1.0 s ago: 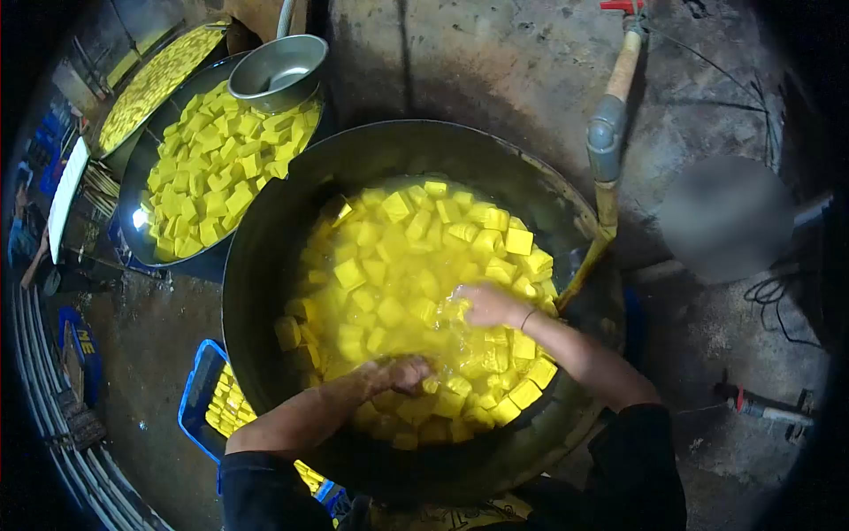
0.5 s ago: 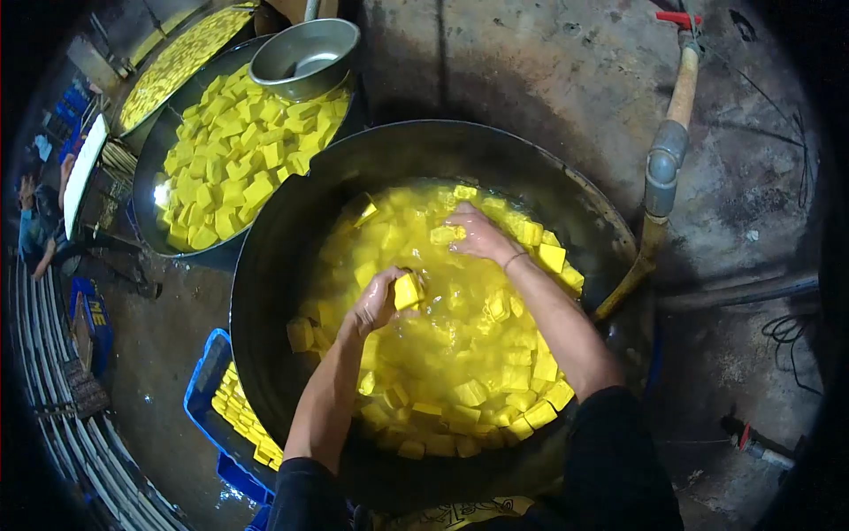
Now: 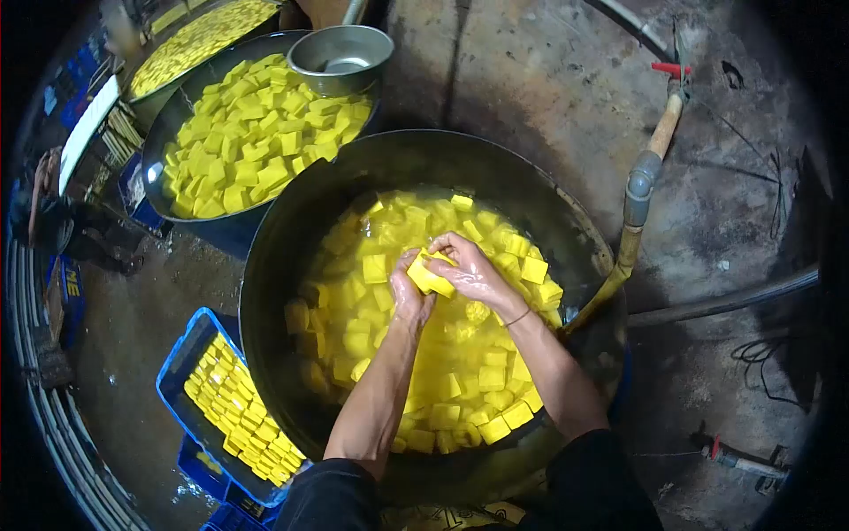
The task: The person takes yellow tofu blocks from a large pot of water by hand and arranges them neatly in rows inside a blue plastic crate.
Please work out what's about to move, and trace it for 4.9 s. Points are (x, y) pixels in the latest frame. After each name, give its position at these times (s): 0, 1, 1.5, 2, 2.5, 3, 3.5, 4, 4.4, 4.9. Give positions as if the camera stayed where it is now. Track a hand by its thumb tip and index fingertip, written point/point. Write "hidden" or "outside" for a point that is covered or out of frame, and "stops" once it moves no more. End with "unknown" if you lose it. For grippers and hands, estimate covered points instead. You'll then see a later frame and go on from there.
stack of yellow tofu blocks: (430, 272) (199, 398) (192, 424) (222, 432) hidden hidden hidden hidden hidden hidden
stack of yellow tofu blocks: hidden hidden hidden hidden hidden hidden hidden (433, 289) (386, 267) (184, 324)
left hand: (412, 256)/(421, 246) (193, 375)/(194, 354) (180, 432)/(192, 412) (236, 441)/(217, 435) (400, 396)/(406, 381) (409, 352)/(409, 346) (399, 318)/(402, 305) (412, 265)/(428, 263) (355, 256)/(371, 241) (158, 328)/(162, 300)
right hand: (426, 269)/(427, 251) (194, 450)/(183, 414) (182, 436)/(193, 428) (205, 434)/(212, 419) (459, 387)/(454, 373) (468, 320)/(468, 312) (423, 265)/(416, 248) (431, 287)/(435, 274) (389, 228)/(389, 244) (309, 320)/(302, 298)

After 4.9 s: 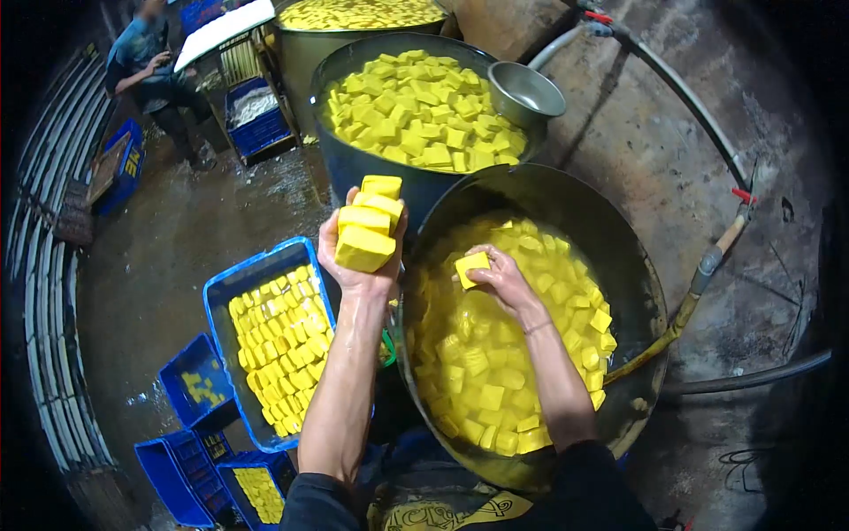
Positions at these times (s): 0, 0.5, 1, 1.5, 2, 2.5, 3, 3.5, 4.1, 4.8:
stack of yellow tofu blocks: (369, 224) (270, 338) (243, 345) hidden hidden hidden hidden hidden hidden hidden
stack of yellow tofu blocks: hidden hidden hidden hidden hidden hidden (515, 301) (542, 286) (442, 186) (297, 324)
left hand: (334, 215)/(356, 193) (256, 306)/(273, 296) (259, 369)/(246, 351) (281, 296)/(265, 280) (477, 358)/(485, 354) (496, 333)/(504, 325) (518, 298)/(525, 292) (527, 270)/(537, 268) (410, 172)/(434, 150) (290, 300)/(310, 288)
right hand: (466, 277)/(462, 259) (261, 356)/(261, 299) (229, 340)/(251, 316) (271, 340)/(278, 313) (522, 379)/(517, 364) (543, 289)/(544, 288) (552, 287)/(551, 277) (546, 278)/(551, 267) (470, 286)/(470, 276) (278, 353)/(281, 293)

